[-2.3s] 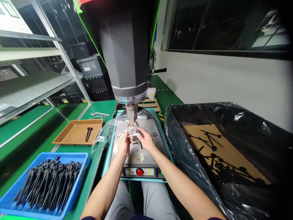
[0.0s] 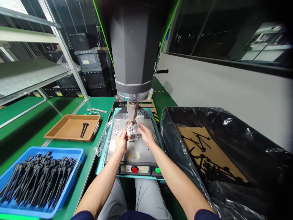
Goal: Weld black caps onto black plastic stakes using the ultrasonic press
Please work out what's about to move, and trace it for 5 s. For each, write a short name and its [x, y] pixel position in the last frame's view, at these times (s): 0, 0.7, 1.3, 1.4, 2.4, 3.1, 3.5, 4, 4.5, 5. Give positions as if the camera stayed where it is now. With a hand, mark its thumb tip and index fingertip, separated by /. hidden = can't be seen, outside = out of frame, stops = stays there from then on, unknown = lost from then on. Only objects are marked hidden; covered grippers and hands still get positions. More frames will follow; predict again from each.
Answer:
black plastic stake: [133, 130] [133, 130] [133, 130] [133, 130] [133, 130] [133, 130] [133, 129] [133, 132] [131, 156] [125, 167]
left hand: [127, 129]/[127, 128] [132, 142]/[132, 141] [111, 168]/[105, 163] [111, 167]/[105, 162] [102, 154]/[100, 154] unknown
right hand: [138, 128]/[138, 123] [137, 144]/[136, 141] [160, 171]/[167, 168] [159, 170]/[166, 167] [162, 170]/[166, 166] [137, 135]/[136, 129] [133, 127]/[134, 121] [134, 128]/[133, 126] [134, 154]/[133, 148] [124, 166]/[124, 155]

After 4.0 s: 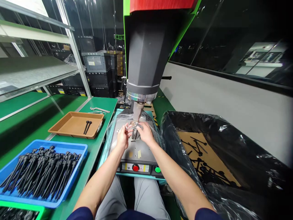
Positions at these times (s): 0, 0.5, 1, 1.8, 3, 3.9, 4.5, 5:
black plastic stake: [136, 131] [135, 153] [130, 162] [113, 169] hidden hidden hidden hidden
small black cap: hidden hidden hidden hidden hidden hidden [93, 168] [117, 168]
left hand: [125, 125]/[128, 124] [132, 152]/[133, 150] [130, 166]/[132, 164] [115, 173]/[118, 174] [16, 180]/[20, 176] outside [97, 170]/[95, 164] [118, 172]/[118, 163]
right hand: [138, 127]/[137, 125] [139, 150]/[138, 145] [130, 160]/[130, 151] [108, 170]/[110, 167] [138, 175]/[138, 167] unknown

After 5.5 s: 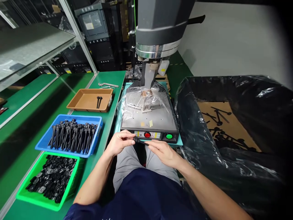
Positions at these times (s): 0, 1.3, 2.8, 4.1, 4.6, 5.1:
clear plastic film: [144, 100] [143, 99] [143, 92] [143, 94] [143, 92] [144, 91]
black plastic stake: [144, 143] [154, 120] [148, 98] stops
small black cap: [136, 139] [152, 108] [148, 92] stops
left hand: [135, 142]/[135, 135] [140, 108]/[141, 107] [131, 95]/[131, 97] [126, 100]/[125, 99] [125, 98]/[124, 99] [123, 98]/[123, 100]
right hand: [150, 145]/[142, 143] [151, 107]/[152, 102] [149, 92]/[147, 93] [161, 97]/[157, 98] [161, 92]/[156, 94] [160, 91]/[153, 94]

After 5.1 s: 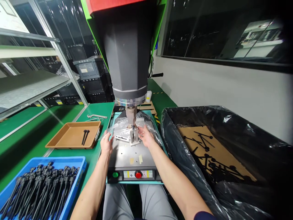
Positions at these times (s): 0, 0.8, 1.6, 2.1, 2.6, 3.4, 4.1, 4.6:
clear plastic film: [130, 125] [129, 129] [128, 130] [129, 131] [128, 128] [129, 128] [129, 132] [129, 132]
left hand: [109, 133]/[110, 135] [110, 137]/[110, 137] [104, 136]/[103, 136] [117, 142]/[120, 143] [130, 132]/[127, 126] [134, 135]/[133, 124] [121, 151]/[120, 144] [119, 175]/[118, 181]
right hand: [144, 124]/[138, 127] [143, 129]/[138, 131] [146, 130]/[142, 132] [136, 148]/[136, 148] [135, 133]/[133, 124] [139, 136]/[135, 125] [151, 152]/[148, 148] [159, 175]/[159, 179]

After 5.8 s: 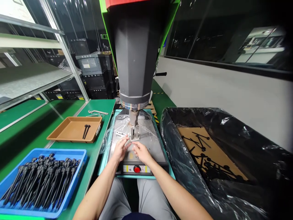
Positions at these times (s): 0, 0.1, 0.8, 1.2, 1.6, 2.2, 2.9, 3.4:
black plastic stake: [134, 131] [134, 131] [134, 131] [136, 140] [135, 157] [130, 171] [113, 175] [98, 178]
small black cap: hidden hidden [135, 124] [137, 132] [135, 152] [129, 155] [116, 166] [97, 167]
left hand: [127, 140]/[129, 139] [124, 138]/[127, 136] [115, 130]/[117, 125] [116, 132]/[117, 129] [128, 160]/[129, 153] [132, 175]/[132, 173] [120, 176]/[122, 175] [96, 185]/[99, 182]
right hand: [133, 146]/[131, 144] [133, 142]/[131, 139] [134, 124]/[133, 122] [136, 134]/[136, 130] [132, 158]/[134, 150] [127, 165]/[127, 156] [113, 171]/[117, 171] [106, 180]/[109, 166]

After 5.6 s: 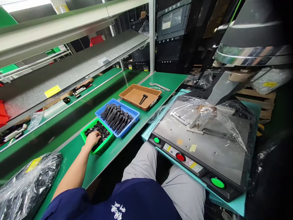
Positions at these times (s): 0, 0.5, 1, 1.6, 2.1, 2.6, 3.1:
black plastic stake: hidden hidden outside [182, 159] [183, 161] [186, 161] [198, 174]
small black cap: hidden hidden [171, 143] [172, 148] [175, 151] [181, 151] [192, 150]
left hand: [100, 137]/[100, 136] [124, 130]/[124, 128] [172, 147]/[175, 142] [171, 153]/[177, 147] [176, 157]/[178, 149] [179, 156]/[183, 151] [189, 152]/[193, 148]

